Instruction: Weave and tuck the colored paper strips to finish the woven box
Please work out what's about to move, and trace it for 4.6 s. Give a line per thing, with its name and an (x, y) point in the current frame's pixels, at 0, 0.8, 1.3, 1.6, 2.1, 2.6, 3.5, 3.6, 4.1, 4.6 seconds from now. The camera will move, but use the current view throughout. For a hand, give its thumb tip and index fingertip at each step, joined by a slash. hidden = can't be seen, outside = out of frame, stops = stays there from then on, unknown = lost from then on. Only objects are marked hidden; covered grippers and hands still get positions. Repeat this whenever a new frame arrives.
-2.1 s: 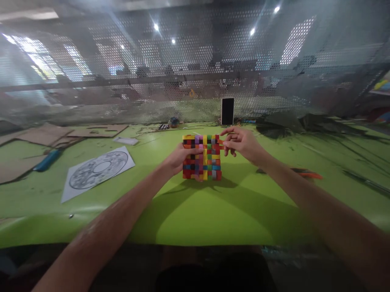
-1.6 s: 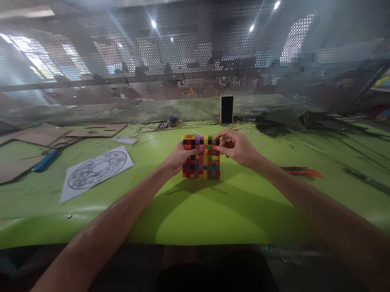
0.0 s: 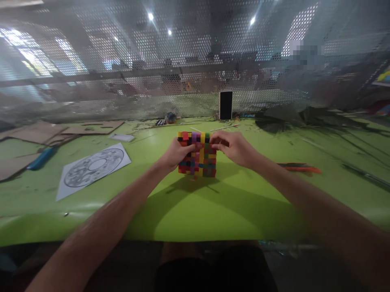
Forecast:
multicolored woven paper box: (197, 154) (199, 155) (199, 152) (200, 153) (198, 157) (200, 163) (202, 158) stops
left hand: (204, 145)/(202, 141) (207, 148)/(206, 142) (205, 145)/(203, 140) (207, 149)/(205, 141) (208, 156)/(205, 148) (208, 159)/(204, 153) (211, 153)/(207, 147) stops
right hand: (213, 145)/(211, 144) (210, 145)/(210, 147) (214, 142)/(212, 138) (214, 144)/(211, 143) (209, 148)/(204, 149) (206, 146)/(201, 151) (209, 144)/(212, 147) stops

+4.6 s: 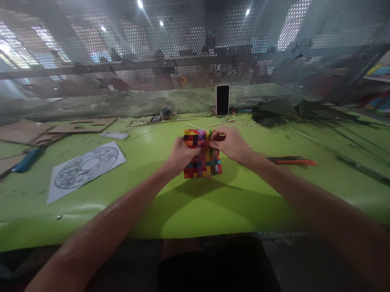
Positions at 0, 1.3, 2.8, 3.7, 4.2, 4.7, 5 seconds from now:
right hand: (208, 143)/(212, 144) (211, 145)/(216, 146) (211, 136)/(215, 142) (210, 140)/(212, 143) (206, 136)/(212, 142) (210, 137)/(213, 143) (210, 138)/(212, 144)

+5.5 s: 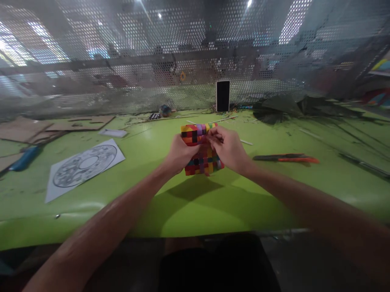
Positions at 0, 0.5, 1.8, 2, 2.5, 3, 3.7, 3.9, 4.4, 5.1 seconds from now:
multicolored woven paper box: (202, 149) (201, 147) (205, 147) (208, 147) (208, 144) (206, 142) (205, 146) (207, 146) (209, 152) (210, 153)
left hand: (214, 145)/(208, 139) (206, 134)/(203, 132) (202, 135)/(201, 136) (200, 135)/(201, 136) (199, 131)/(190, 120) (201, 131)/(196, 136) (201, 137)/(195, 142) (203, 139)/(198, 142) (212, 143)/(200, 133) (215, 144)/(203, 134)
right hand: (206, 135)/(209, 140) (204, 135)/(216, 132) (216, 136)/(212, 128) (221, 136)/(216, 128) (216, 131)/(216, 124) (213, 131)/(215, 125) (208, 137)/(199, 137) (208, 136)/(203, 137) (208, 137)/(210, 135) (212, 140)/(215, 139)

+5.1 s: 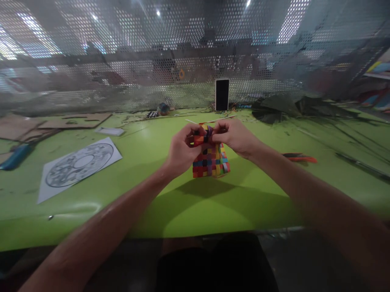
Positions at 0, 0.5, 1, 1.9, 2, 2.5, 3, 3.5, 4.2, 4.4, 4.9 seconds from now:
multicolored woven paper box: (209, 152) (211, 154) (210, 152) (199, 141) (199, 142) (200, 142) (223, 138) (222, 136) (192, 112) (198, 109) (195, 130)
left hand: (214, 143)/(203, 133) (218, 146)/(206, 135) (215, 146)/(202, 134) (197, 129)/(188, 117) (197, 129)/(189, 117) (200, 129)/(179, 115) (195, 129)/(200, 130) (210, 150)/(207, 144) (202, 134)/(196, 122) (202, 145)/(200, 122) (165, 137)/(183, 119)
right hand: (211, 139)/(214, 138) (213, 143)/(216, 139) (207, 141)/(214, 137) (213, 129)/(210, 136) (212, 130)/(211, 137) (210, 133)/(212, 138) (221, 122)/(220, 125) (235, 103)/(230, 105) (204, 132)/(208, 126) (212, 125)/(211, 121) (215, 124)/(207, 123)

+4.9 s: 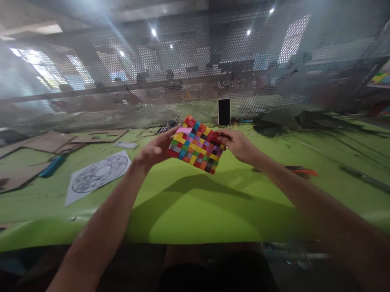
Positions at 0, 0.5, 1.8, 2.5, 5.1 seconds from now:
multicolored woven paper box: (197, 144) (195, 176) (194, 179) (195, 176) (192, 138)
left hand: (171, 150)/(187, 135) (201, 159)/(202, 161) (202, 157)/(203, 161) (201, 155)/(203, 157) (178, 140)/(174, 138)
right hand: (215, 139)/(208, 138) (206, 160)/(200, 154) (206, 161)/(210, 160) (206, 155)/(207, 151) unknown

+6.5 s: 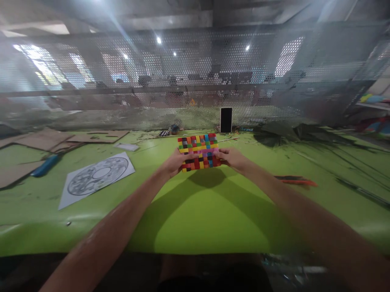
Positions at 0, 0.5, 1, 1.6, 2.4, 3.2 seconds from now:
right hand: (211, 152)/(209, 154) (210, 154)/(211, 155) (213, 154)/(211, 149) (212, 151)/(217, 141) (214, 151)/(222, 152) (217, 152)/(223, 151)

